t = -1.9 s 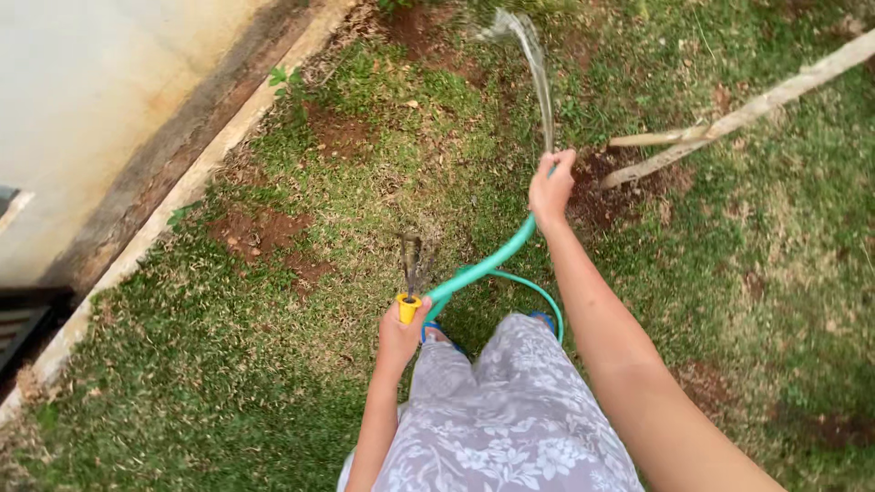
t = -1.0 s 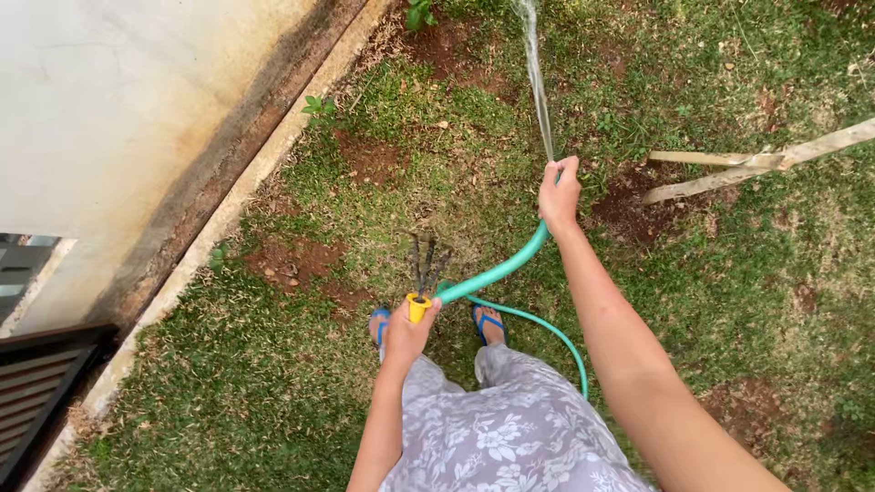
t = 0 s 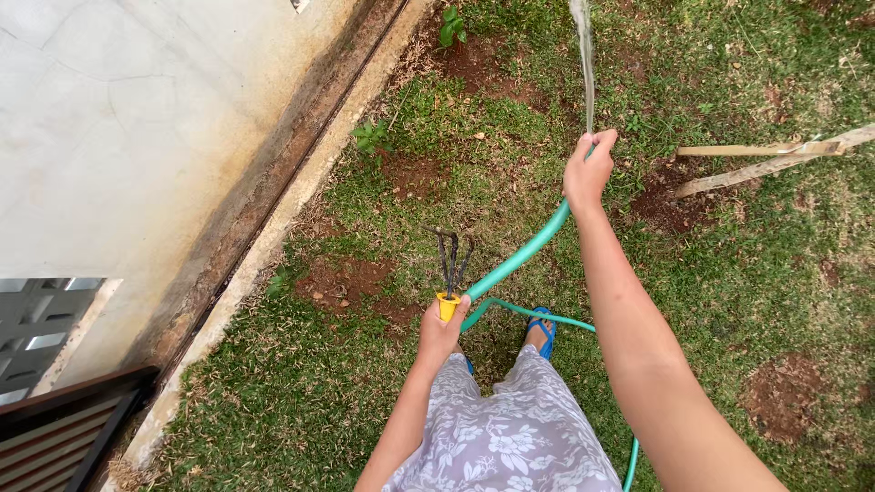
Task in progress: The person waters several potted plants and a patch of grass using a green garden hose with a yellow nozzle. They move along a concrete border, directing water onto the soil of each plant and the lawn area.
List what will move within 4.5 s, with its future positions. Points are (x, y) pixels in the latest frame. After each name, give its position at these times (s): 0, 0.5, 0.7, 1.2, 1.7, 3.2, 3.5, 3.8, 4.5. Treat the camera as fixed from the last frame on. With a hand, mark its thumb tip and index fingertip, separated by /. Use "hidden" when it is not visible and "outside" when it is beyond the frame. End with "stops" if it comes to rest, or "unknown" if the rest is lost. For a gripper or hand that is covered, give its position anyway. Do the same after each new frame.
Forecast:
green garden hose: (529, 250) (526, 266) (530, 269) (531, 269) (530, 272) (525, 339) (520, 376) (497, 412) (446, 466)
hand cultivator with yellow handle: (450, 290) (446, 298) (449, 300) (450, 300) (450, 302) (434, 353) (424, 382) (399, 417) (344, 471)
left hand: (466, 300)/(462, 309) (463, 309)/(460, 315) (464, 312)/(462, 318) (466, 312)/(464, 310) (465, 314)/(464, 311) (448, 370)/(448, 366) (441, 400)/(436, 404) (415, 436)/(412, 436) (356, 491)/(356, 488)
right hand: (587, 133)/(591, 142) (568, 164)/(574, 169) (567, 168)/(573, 174) (559, 167)/(565, 174) (563, 172)/(569, 180) (544, 241)/(551, 246) (533, 275)/(540, 282) (523, 308)/(528, 313) (482, 361)/(486, 366)

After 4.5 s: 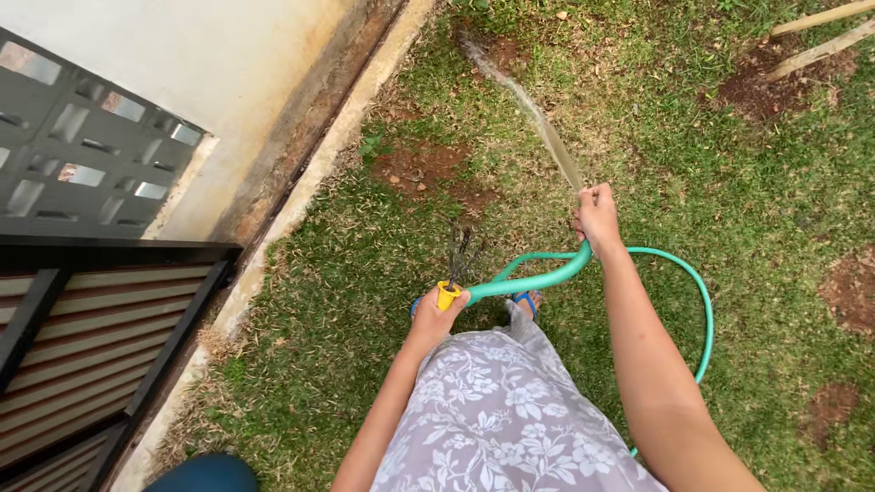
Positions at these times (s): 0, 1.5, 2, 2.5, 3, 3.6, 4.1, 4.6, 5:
green garden hose: (547, 279) (499, 316) (493, 348) (471, 401) (445, 417) (423, 422) (420, 424) stops
hand cultivator with yellow handle: (451, 280) (403, 317) (397, 340) (377, 385) (350, 409) (330, 418) stops
left hand: (465, 294)/(461, 297) (417, 334)/(414, 337) (410, 357)/(406, 358) (391, 402)/(387, 402) (364, 428)/(361, 427) (342, 435)/(342, 434) (336, 439)/(337, 436) stops
right hand: (582, 189)/(585, 194) (546, 230)/(550, 235) (534, 268)/(538, 273) (492, 320)/(493, 325) (479, 328)/(483, 335) (461, 334)/(465, 340) (461, 337)/(466, 344) (466, 342)/(469, 348) (467, 348)/(470, 354)

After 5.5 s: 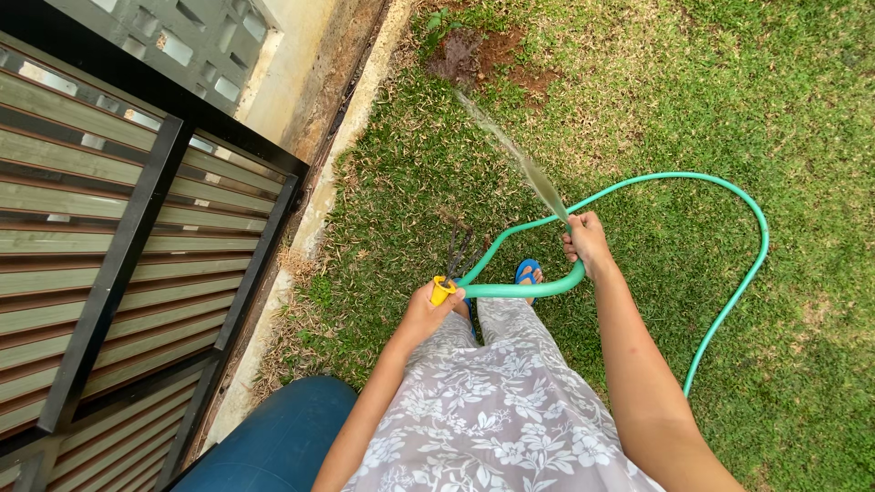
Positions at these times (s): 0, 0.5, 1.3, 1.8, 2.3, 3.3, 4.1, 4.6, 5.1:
green garden hose: (541, 290) (540, 293) (545, 290) (551, 297) (579, 275) (690, 211) (785, 170) (845, 124) outside
hand cultivator with yellow handle: (447, 277) (447, 278) (451, 276) (461, 279) (492, 263) (596, 200) (691, 140) (749, 98) (776, 66)
left hand: (461, 294)/(458, 297) (461, 294)/(457, 295) (466, 292)/(464, 294) (476, 296)/(473, 293) (505, 281)/(495, 285) (611, 217)/(596, 223) (705, 159)/(684, 166) (764, 116)/(742, 122) (796, 81)/(766, 95)
right hand: (572, 216)/(574, 223) (559, 219)/(560, 224) (599, 212)/(601, 221) (610, 206)/(614, 214) (650, 180)/(651, 189) (785, 121)/(784, 130) outside outside outside

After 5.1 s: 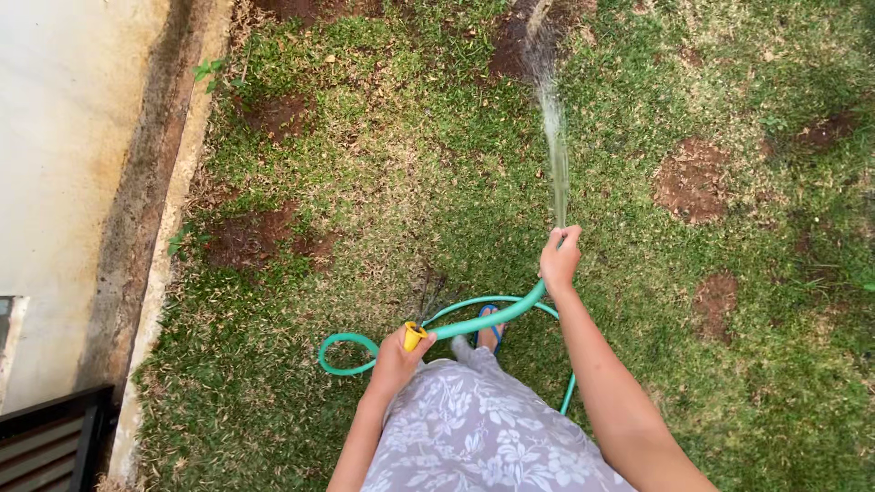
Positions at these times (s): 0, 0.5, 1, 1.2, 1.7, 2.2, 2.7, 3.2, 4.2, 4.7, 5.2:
green garden hose: (506, 314) (539, 293) (561, 268) (567, 254) (601, 207) (621, 161) (631, 127) (635, 122) (640, 116) stops
hand cultivator with yellow handle: (417, 323) (454, 301) (478, 272) (484, 255) (518, 200) (541, 156) (552, 124) (556, 119) (563, 114) stops
left hand: (432, 336)/(419, 346) (469, 313)/(454, 322) (494, 287)/(479, 297) (500, 271)/(486, 280) (533, 214)/(518, 222) (558, 168)/(542, 177) (569, 136)/(553, 146) (574, 129)/(557, 139) (583, 125)/(563, 137) stops
right hand: (556, 229)/(559, 236) (587, 207)/(589, 214) (605, 186)/(608, 192) (611, 175)/(613, 182) (641, 136)/(644, 142) (658, 93)/(661, 101) (662, 57)/(666, 64) (665, 55)/(667, 63) (678, 46)/(681, 56) (680, 53)/(683, 61) (680, 59)/(684, 67)

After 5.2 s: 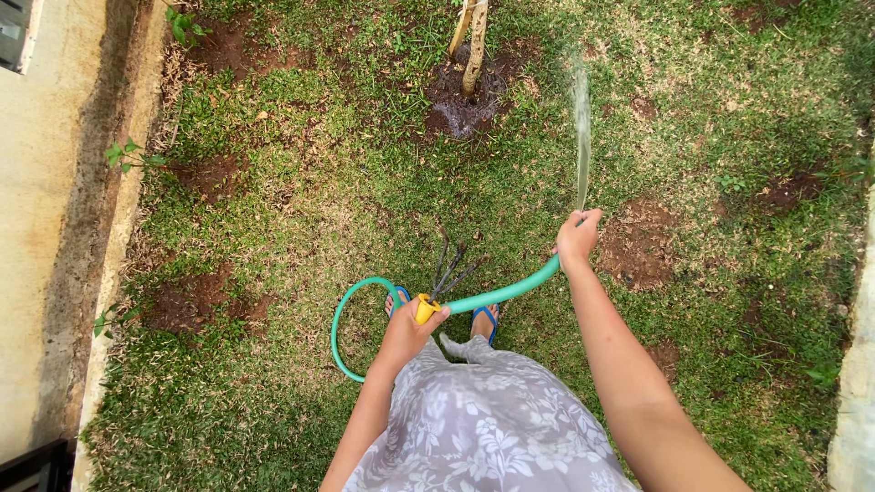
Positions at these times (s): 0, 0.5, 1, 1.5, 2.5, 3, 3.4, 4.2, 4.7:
green garden hose: (521, 287) (523, 293) (523, 296) (530, 301) (533, 307) (501, 330) (463, 363) (442, 380) (445, 370)
hand cultivator with yellow handle: (432, 295) (432, 300) (433, 304) (443, 311) (447, 329) (409, 358) (370, 404) (346, 424) (356, 414)
left hand: (447, 311)/(435, 315) (448, 317)/(433, 321) (450, 319)/(434, 326) (462, 327)/(445, 336) (467, 341)/(453, 351) (428, 371)/(417, 379) (389, 416)/(380, 425) (365, 438)/(366, 428) (374, 427)/(373, 425)
right hand: (576, 210)/(580, 218) (566, 215)/(571, 223) (547, 216)/(552, 221) (542, 215)/(547, 220) (539, 222)/(545, 226) (507, 246)/(513, 251) (465, 274)/(472, 277) (446, 283)/(453, 286) (463, 264)/(470, 268)

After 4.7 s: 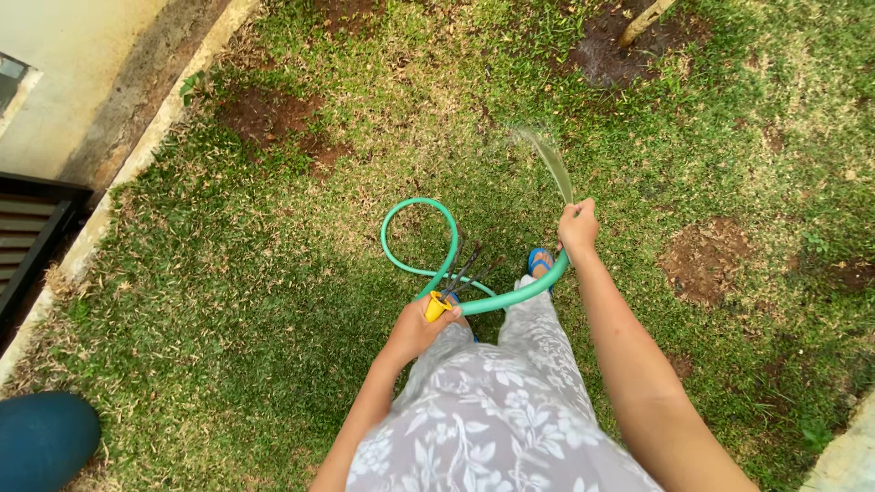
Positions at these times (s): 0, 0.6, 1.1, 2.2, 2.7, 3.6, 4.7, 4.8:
green garden hose: (528, 291) (570, 277) (635, 255) (739, 209) (807, 161) outside outside outside
hand cultivator with yellow handle: (443, 295) (486, 279) (556, 249) (669, 190) (739, 134) (831, 51) outside outside
left hand: (460, 312)/(453, 312) (502, 298)/(485, 300) (572, 268)/(551, 271) (685, 207)/(663, 213) (754, 153)/(728, 159) (837, 73)/(807, 76) outside outside
right hand: (569, 204)/(574, 211) (618, 180)/(620, 188) (704, 179)/(705, 189) (818, 144)/(816, 155) outside outside outside outside

